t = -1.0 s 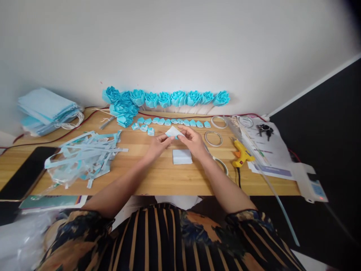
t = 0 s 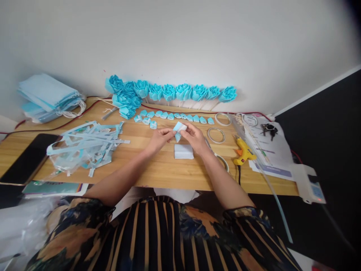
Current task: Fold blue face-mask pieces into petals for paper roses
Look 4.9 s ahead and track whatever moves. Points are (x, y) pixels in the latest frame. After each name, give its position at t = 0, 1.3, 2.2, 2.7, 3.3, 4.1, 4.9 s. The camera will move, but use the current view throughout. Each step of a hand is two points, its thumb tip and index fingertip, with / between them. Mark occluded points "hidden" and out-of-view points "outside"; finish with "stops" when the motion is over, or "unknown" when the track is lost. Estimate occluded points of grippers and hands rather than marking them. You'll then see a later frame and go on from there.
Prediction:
light blue mask piece (petal): (179, 129) (178, 137) (177, 136) (176, 130) stops
left hand: (177, 132)/(175, 137) (178, 131)/(174, 139) (177, 131)/(175, 137) (173, 126)/(171, 134) stops
right hand: (180, 131)/(177, 124) (182, 134)/(181, 134) (180, 132)/(177, 129) (181, 131)/(182, 133) (179, 133)/(180, 133) (184, 127)/(182, 123) (180, 130)/(184, 136)

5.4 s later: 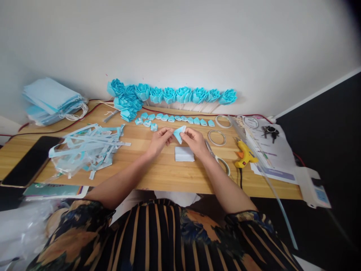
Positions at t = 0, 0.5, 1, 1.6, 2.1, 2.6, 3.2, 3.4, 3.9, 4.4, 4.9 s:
left hand: (175, 130)/(173, 135) (175, 130)/(173, 135) (178, 133)/(175, 138) (180, 136)/(175, 140) (178, 134)/(174, 138) (180, 135)/(176, 139) (180, 136)/(176, 141) (179, 135)/(175, 141) (178, 134)/(175, 140) (178, 133)/(174, 139) (174, 130)/(172, 133)
right hand: (180, 134)/(184, 139) (179, 135)/(183, 140) (179, 135)/(184, 140) (181, 134)/(181, 134) (182, 133)/(176, 132) (181, 133)/(180, 133) (180, 133)/(180, 134) (181, 133)/(179, 134) (183, 134)/(175, 132) stops

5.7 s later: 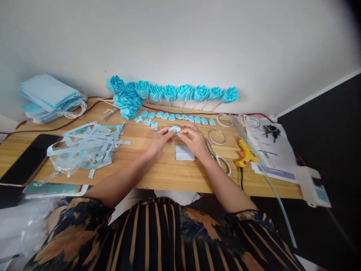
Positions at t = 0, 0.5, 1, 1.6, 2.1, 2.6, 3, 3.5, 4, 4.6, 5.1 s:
right hand: (179, 134)/(179, 136) (179, 134)/(181, 130) (180, 134)/(182, 135) (182, 131)/(180, 129) (181, 132)/(178, 133) (183, 133)/(174, 131) (183, 135)/(173, 130) (183, 133)/(175, 129) (183, 130)/(181, 133) (182, 131)/(182, 135) (183, 131)/(181, 131)

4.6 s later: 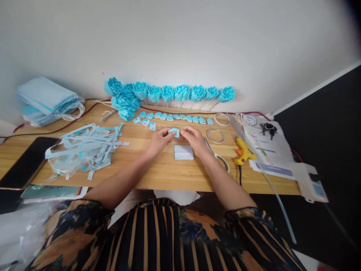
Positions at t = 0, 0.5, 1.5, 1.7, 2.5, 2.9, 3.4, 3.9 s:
light blue mask piece (petal): (175, 132) (175, 132) (174, 133) (175, 132) (172, 131) (173, 131) (173, 134) (173, 143)
thin white tape roll: (215, 135) (215, 135) (215, 135) (215, 135) (217, 137) (217, 138) (198, 144) (192, 150)
left hand: (176, 133)/(174, 137) (176, 132)/(173, 136) (177, 131)/(173, 135) (176, 131)/(173, 136) (173, 130)/(170, 135) (174, 131)/(171, 135) (175, 134)/(172, 135) (176, 145)/(172, 145)
right hand: (180, 131)/(180, 134) (181, 130)/(179, 131) (178, 133)/(181, 137) (178, 134)/(181, 136) (201, 114)/(198, 117) (220, 143)/(218, 140) (205, 146)/(203, 147) (205, 148)/(199, 140)

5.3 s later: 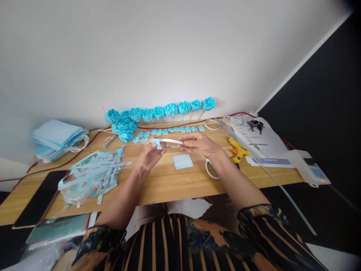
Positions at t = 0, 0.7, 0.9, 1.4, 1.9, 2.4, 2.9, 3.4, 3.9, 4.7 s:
light blue mask piece (petal): (157, 143) (173, 150) (167, 147) (159, 143) (171, 148) (163, 144) (167, 147) (166, 146) (165, 146) (172, 146)
thin white tape roll: (171, 142) (174, 146) (172, 144) (173, 141) (172, 145) (172, 141) (173, 143) (173, 140) (172, 142) (166, 134)
left hand: (158, 143)/(156, 145) (177, 151)/(172, 152) (170, 147)/(165, 151) (161, 141)/(157, 146) (174, 150)/(168, 152) (164, 144)/(160, 148) (170, 148)/(166, 151) (168, 146)/(163, 149) (166, 146)/(163, 150) (173, 148)/(173, 149)
right hand: (183, 145)/(175, 141) (177, 147)/(176, 147) (178, 145)/(175, 144) (183, 145)/(176, 140) (177, 145)/(174, 144) (181, 143)/(177, 140) (178, 143)/(175, 142) (181, 142)/(177, 136) (180, 142)/(175, 139) (181, 135)/(176, 132)

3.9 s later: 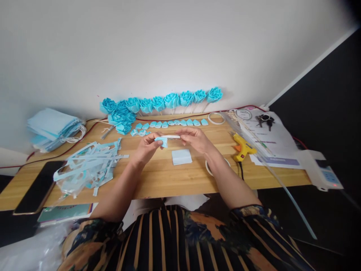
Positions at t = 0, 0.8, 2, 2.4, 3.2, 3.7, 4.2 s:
light blue mask piece (petal): (161, 142) (169, 141) (175, 146) (174, 146) (174, 145) (176, 147) (173, 145)
thin white tape roll: (170, 137) (163, 129) (168, 131) stops
left hand: (163, 142)/(160, 145) (171, 143)/(171, 144) (175, 146)/(176, 147) (174, 146)/(175, 147) (173, 146)/(175, 146) (174, 147)/(177, 148) (172, 145)/(174, 146)
right hand: (179, 137)/(174, 133) (180, 129)/(175, 126) (181, 128)/(177, 135) (177, 135)/(174, 134) (177, 135)/(173, 133) (177, 134)/(176, 137) (183, 125)/(178, 126)

